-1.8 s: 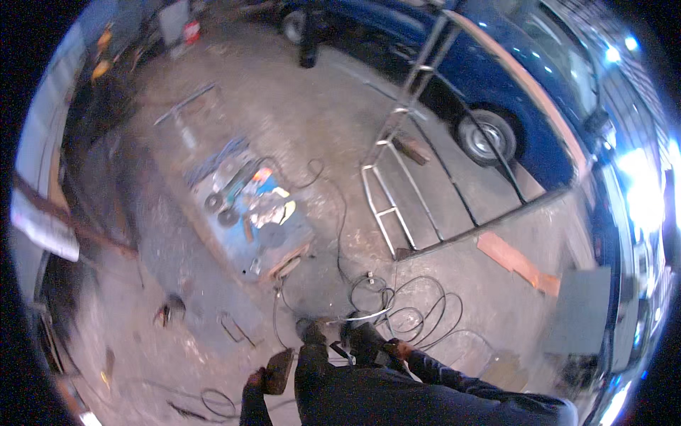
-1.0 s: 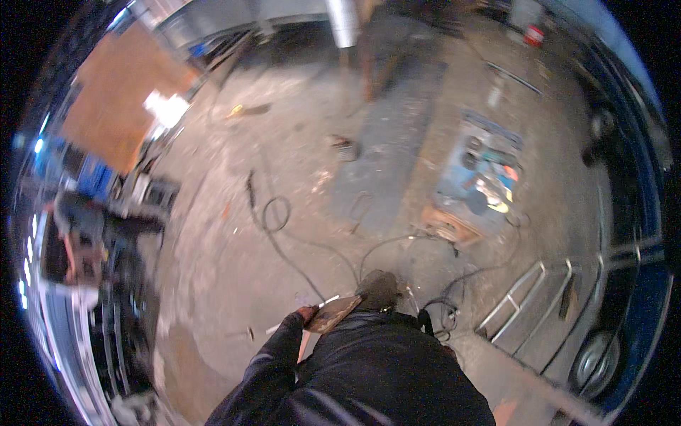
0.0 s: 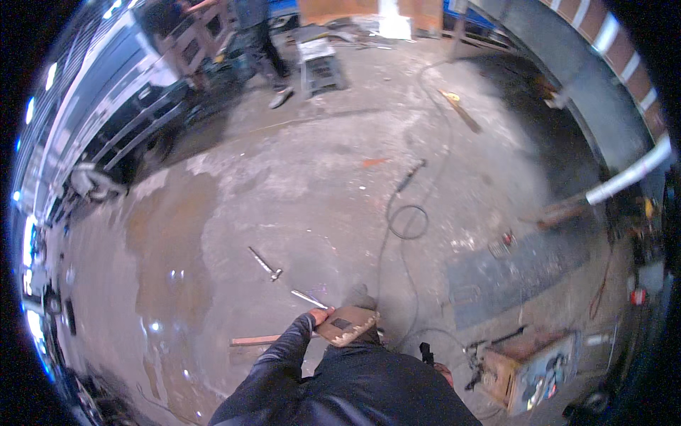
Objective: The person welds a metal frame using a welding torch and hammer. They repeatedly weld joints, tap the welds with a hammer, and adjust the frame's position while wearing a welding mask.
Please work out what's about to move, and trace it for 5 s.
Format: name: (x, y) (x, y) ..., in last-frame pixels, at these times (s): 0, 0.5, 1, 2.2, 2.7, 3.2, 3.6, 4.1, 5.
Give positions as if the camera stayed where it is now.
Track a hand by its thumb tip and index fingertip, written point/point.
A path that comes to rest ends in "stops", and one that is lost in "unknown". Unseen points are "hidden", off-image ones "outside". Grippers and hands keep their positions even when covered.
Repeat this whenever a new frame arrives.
brown handheld welding shield: (347, 326) (311, 309) (305, 222) (416, 105) (379, 104) (391, 95) (396, 91) (372, 93) (375, 97)
left hand: (337, 309)/(332, 315) (294, 290)/(295, 302) (284, 199)/(285, 210) (438, 112)/(431, 121) (402, 121)/(388, 125) (424, 118)/(412, 121) (418, 115)/(408, 113) (389, 114)/(385, 115) (387, 119)/(384, 115)
right hand: (435, 367)/(433, 366) (430, 296)/(427, 299) (415, 242)/(414, 239) (329, 194)/(328, 196) (301, 189)/(302, 188) (287, 174)/(289, 175) (317, 168)/(318, 170) (356, 183)/(356, 187) (393, 182)/(399, 191)

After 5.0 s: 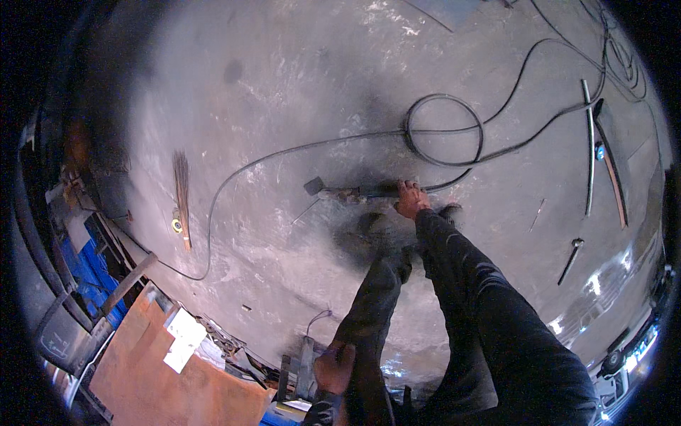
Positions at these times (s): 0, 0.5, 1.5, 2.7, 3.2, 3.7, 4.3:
brown handheld welding shield: (353, 403) (349, 387) (494, 308) (577, 163) (664, 179) hidden hidden
welding electrode holder with rod and cable: (364, 194) (375, 210) hidden hidden hidden hidden hidden
left hand: (352, 347)/(344, 346) (346, 336)/(340, 337) (596, 336)/(574, 327) (646, 191)/(628, 173) unknown
right hand: (396, 207)/(399, 185) (393, 228)/(398, 222) unknown

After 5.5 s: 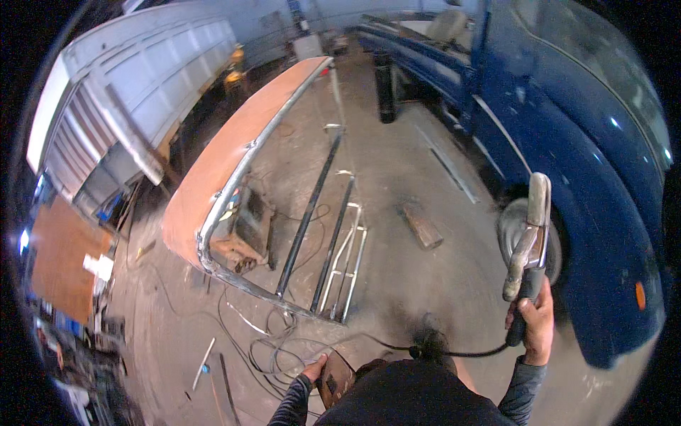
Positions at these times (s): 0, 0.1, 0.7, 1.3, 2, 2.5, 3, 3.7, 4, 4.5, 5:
brown handheld welding shield: (335, 379) (343, 376) (155, 214) (216, 159) (207, 159) hidden hidden hidden hidden hidden hidden
welding electrode holder with rod and cable: (530, 259) (518, 239) (463, 210) (446, 231) (420, 269) (394, 326) (345, 381) (274, 414) outside outside (200, 420)
left hand: (324, 354)/(329, 364) (326, 356)/(333, 362) (115, 262)/(122, 246) (184, 181)/(171, 197) outside (468, 396)/(476, 393) outside outside outside outside outside
right hand: (522, 298)/(529, 272) (503, 271)/(506, 257) (471, 227)/(469, 220) (469, 251)/(464, 243) (444, 261)/(431, 262) (412, 302)/(399, 303) (369, 371)/(354, 368) (291, 415)/(281, 407) outside/(272, 422) outside outside/(210, 422)

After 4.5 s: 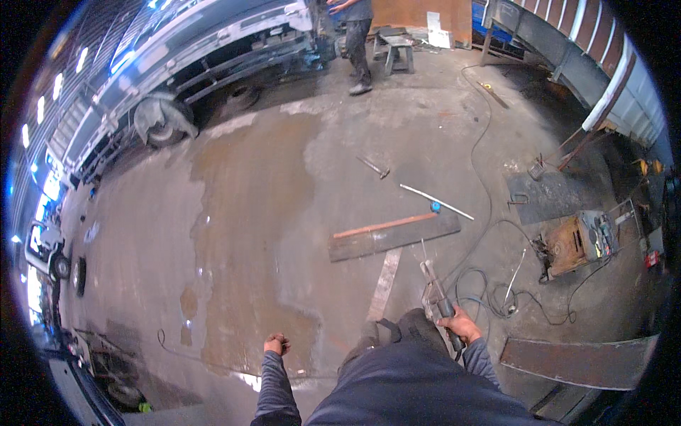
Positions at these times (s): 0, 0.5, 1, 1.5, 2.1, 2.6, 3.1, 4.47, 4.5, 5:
welding electrode holder with rod and cable: (441, 299) (423, 252) (432, 237) (448, 225) (432, 206) (417, 211) (427, 205) (426, 211) (426, 217) (418, 256)
metal-handled ball-peen hammer: (375, 168) (375, 168) (375, 168) (375, 168) (375, 168) (375, 168) (364, 174) (372, 147) (368, 147) hidden
left hand: (282, 333)/(283, 333) (313, 275)/(315, 277) (327, 218)/(330, 221) (343, 147)/(344, 145) (364, 170)/(360, 172) (381, 180)/(378, 176) (377, 189)/(372, 182) (373, 150)/(371, 149) (371, 150)/(369, 150) (357, 149)/(358, 148)
right hand: (438, 323)/(444, 309) (428, 274)/(429, 270) (433, 254)/(438, 257) (442, 227)/(446, 231) (420, 204)/(426, 210) (406, 205)/(411, 215) (413, 197)/(418, 204) (408, 210)/(417, 215) (407, 214)/(415, 216) (398, 239)/(398, 266)

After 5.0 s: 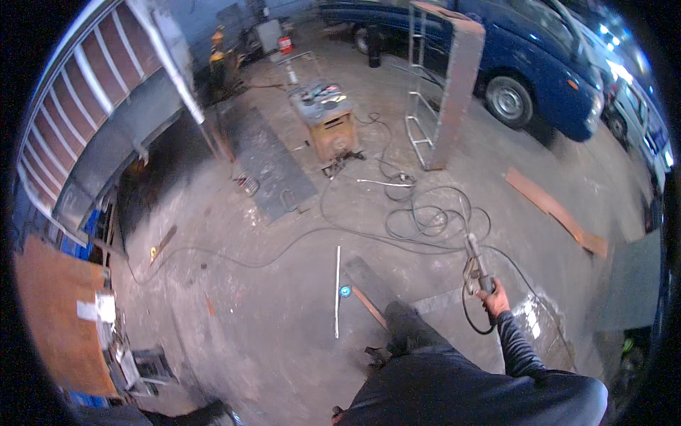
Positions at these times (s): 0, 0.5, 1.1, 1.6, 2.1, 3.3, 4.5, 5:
welding electrode holder with rod and cable: (478, 268) (538, 227) (606, 155) (581, 116) (565, 87) (496, 39) (479, 24) (464, 25)
metal-handled ball-peen hammer: hidden hidden (434, 231) (480, 158) (510, 66) outside outside outside
left hand: (346, 398)/(342, 398) (369, 345)/(361, 341) (431, 229)/(422, 224) (476, 159)/(465, 150) (507, 53)/(495, 46) outside outside outside
right hand: (478, 293)/(491, 280) (536, 241)/(537, 237) (608, 163)/(597, 158) (580, 121)/(574, 123) (568, 90)/(561, 94) (502, 42)/(497, 43) (484, 24)/(478, 27) (472, 25)/(465, 26)

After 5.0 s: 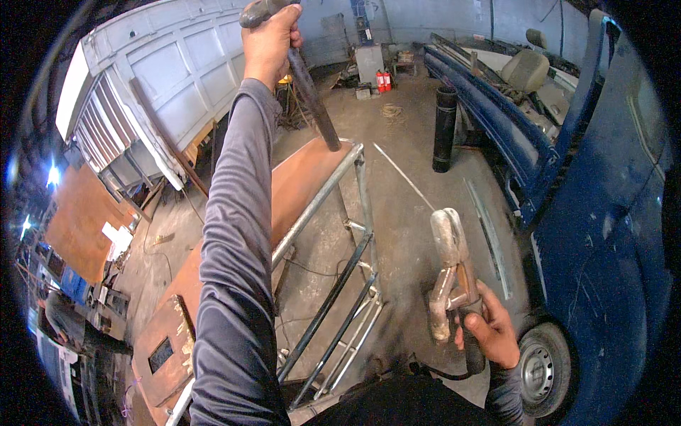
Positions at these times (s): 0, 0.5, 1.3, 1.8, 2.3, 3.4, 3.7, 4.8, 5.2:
welding electrode holder with rod and cable: (455, 288) (455, 277) (448, 278) (473, 273) (496, 292) (443, 287) stops
metal-handled ball-peen hammer: (301, 77) (299, 82) (302, 68) (308, 84) (333, 80) stops
left hand: (293, 5)/(290, 18) (282, 7)/(279, 21) (291, 4)/(294, 10) (296, 1)/(292, 16) outside/(319, 6) outside/(325, 11) outside/(323, 4) stops
right hand: (469, 318)/(471, 281) (469, 310)/(473, 276) (462, 311)/(465, 277) (484, 309)/(490, 273) (501, 319)/(511, 291) (455, 329)/(465, 293) (454, 330)/(463, 293) (461, 337)/(470, 298) (456, 336)/(466, 298)

